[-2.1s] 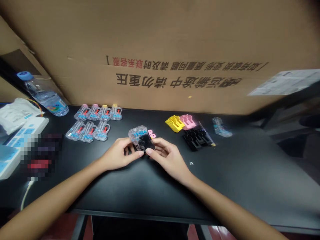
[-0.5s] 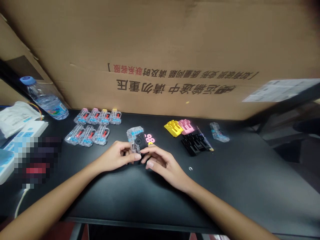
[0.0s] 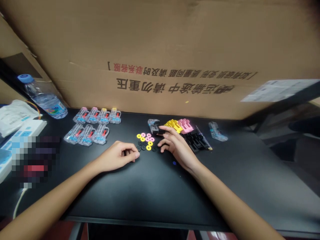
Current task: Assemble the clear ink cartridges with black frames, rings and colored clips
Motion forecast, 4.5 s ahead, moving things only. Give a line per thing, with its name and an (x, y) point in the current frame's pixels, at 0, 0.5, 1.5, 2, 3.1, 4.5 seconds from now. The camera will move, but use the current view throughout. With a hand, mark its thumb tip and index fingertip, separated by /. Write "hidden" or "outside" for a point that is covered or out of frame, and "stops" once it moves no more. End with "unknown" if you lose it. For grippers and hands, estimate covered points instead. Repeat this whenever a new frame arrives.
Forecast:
clear cartridge with black frame: (155, 127) (155, 124) (157, 120) stops
clear ink cartridge: (101, 135) (101, 135) (101, 135) (106, 129) (114, 136) (114, 136)
black plastic frame: hidden hidden hidden (190, 142) (140, 156) (139, 150)
left hand: (140, 155)/(137, 160) (138, 156)/(138, 161) (134, 152)/(135, 155) (119, 138)/(117, 139) (139, 163)/(144, 145) (140, 163)/(141, 138)
right hand: (163, 134)/(159, 128) (161, 136)/(157, 127) (159, 136)/(157, 124) (187, 131)/(192, 137) (152, 144)/(152, 152) (151, 153)/(154, 155)

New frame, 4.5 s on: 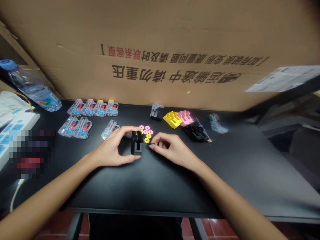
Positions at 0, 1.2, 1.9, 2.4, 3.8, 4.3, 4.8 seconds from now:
black plastic frame: (137, 143) (139, 150) (132, 140) (135, 136) (141, 140) (141, 143) (140, 147)
small black ring: (151, 145) (142, 145) hidden hidden hidden hidden hidden
small black ring: hidden hidden (141, 140) hidden hidden (148, 144) (147, 141)
left hand: (137, 155)/(139, 130) (136, 155)/(145, 139) (136, 148)/(136, 129) (139, 147)/(135, 126) (140, 150)/(141, 127) (140, 153)/(144, 131) (137, 152)/(147, 136)
right hand: (149, 145)/(152, 147) (144, 148)/(144, 144) (154, 135)/(152, 135) (145, 146)/(142, 142) (146, 154)/(142, 150) (147, 148)/(147, 146) (148, 143)/(146, 139)

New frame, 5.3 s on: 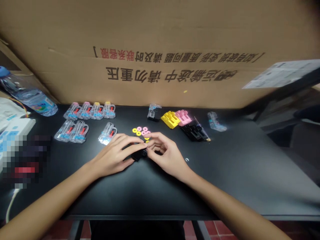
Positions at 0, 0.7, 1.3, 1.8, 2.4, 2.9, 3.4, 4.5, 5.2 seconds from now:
clear ink cartridge: (107, 133) (107, 133) (109, 135) (110, 131) (118, 136) (133, 136) (138, 138) stops
black plastic frame: (139, 153) (138, 151) (155, 141) (153, 142) (152, 144) (150, 145) (150, 145) (147, 146) (147, 146)
left hand: (132, 154)/(146, 145) (137, 155)/(144, 142) (119, 133)/(121, 128) (114, 134)/(111, 118) (123, 133)/(123, 123) (134, 146)/(136, 134) (136, 148)/(137, 138) (137, 148)/(137, 138) (138, 151)/(138, 139)
right hand: (145, 150)/(143, 138) (140, 150)/(140, 144) (146, 143)/(149, 136) (145, 145)/(143, 135) (142, 147)/(143, 138) (142, 144)/(141, 138) (142, 143)/(142, 139) (141, 144)/(141, 141) (139, 145)/(140, 142)

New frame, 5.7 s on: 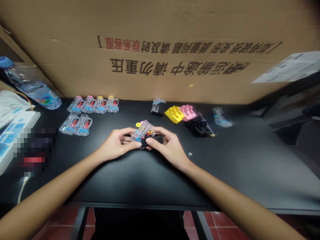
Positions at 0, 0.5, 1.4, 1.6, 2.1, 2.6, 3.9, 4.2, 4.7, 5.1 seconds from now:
clear ink cartridge: (143, 133) (143, 137) (142, 130) (137, 127) (142, 121) (141, 124) (120, 116) (123, 116) (130, 112) (142, 108)
black plastic frame: (152, 140) (150, 136) (149, 138) (144, 133) (156, 128) (155, 130) (124, 121) (126, 121) (133, 118) (146, 111)
left hand: (142, 145)/(142, 134) (140, 142)/(144, 131) (144, 144)/(145, 131) (144, 143)/(141, 128) (135, 133)/(135, 125) (137, 136)/(137, 133) (120, 122)/(118, 112) (121, 124)/(119, 116) (122, 130)/(124, 125) (123, 131)/(124, 126)
right hand: (145, 139)/(145, 132) (151, 136)/(151, 127) (158, 144)/(148, 145) (159, 137)/(154, 132) (162, 128)/(166, 119) (163, 127)/(166, 118) (148, 140)/(145, 134) (149, 140)/(144, 136) (134, 137)/(131, 120) (145, 131)/(143, 116)

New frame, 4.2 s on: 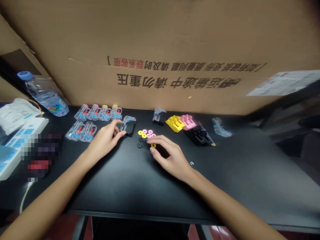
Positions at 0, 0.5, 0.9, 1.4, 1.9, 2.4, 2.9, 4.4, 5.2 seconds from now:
clear ink cartridge: (126, 124) (133, 120) (145, 117) (148, 114) (145, 116) stops
black plastic frame: (130, 129) (136, 126) (148, 120) stops
clear ink cartridge: (88, 132) (88, 132) (88, 132) (88, 132) (88, 132) (98, 132) (111, 131) stops
black plastic frame: hidden hidden hidden hidden hidden (196, 138) hidden (128, 145) (136, 149)
left hand: (124, 132)/(123, 124) (125, 137)/(128, 133) (126, 139)/(128, 134) (127, 138)/(128, 134) (121, 131)/(121, 133) (119, 127)/(114, 133) (134, 138)/(128, 144) (132, 147)/(135, 138) (138, 160)/(140, 140)
right hand: (151, 148)/(146, 144) (136, 145)/(134, 127) (147, 139)/(145, 125) (151, 136)/(149, 123) (153, 134)/(150, 121) (194, 116)/(189, 111) unknown

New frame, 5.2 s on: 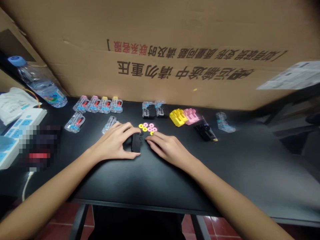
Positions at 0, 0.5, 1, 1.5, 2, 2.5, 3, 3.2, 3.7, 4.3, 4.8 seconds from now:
black plastic frame: (136, 143) (137, 143) (138, 143) (140, 146) (140, 144) (139, 141) (139, 139) (132, 129) (134, 134) (137, 138) (138, 144)
left hand: (139, 153)/(141, 133) (139, 153)/(141, 133) (140, 154)/(144, 132) (142, 155)/(146, 133) (143, 157)/(144, 132) (142, 154)/(145, 134) (140, 149)/(143, 127) (135, 138)/(135, 118) (136, 143)/(137, 123) (138, 147)/(138, 128) (141, 155)/(144, 133)
right hand: (150, 142)/(145, 141) (150, 137)/(146, 138) (145, 141)/(142, 139) (143, 142)/(145, 137) (148, 140)/(144, 138) (144, 148)/(141, 140) (143, 144)/(142, 139) (144, 146)/(136, 139) (145, 145)/(140, 141) (145, 146)/(144, 147) (142, 146)/(144, 146)

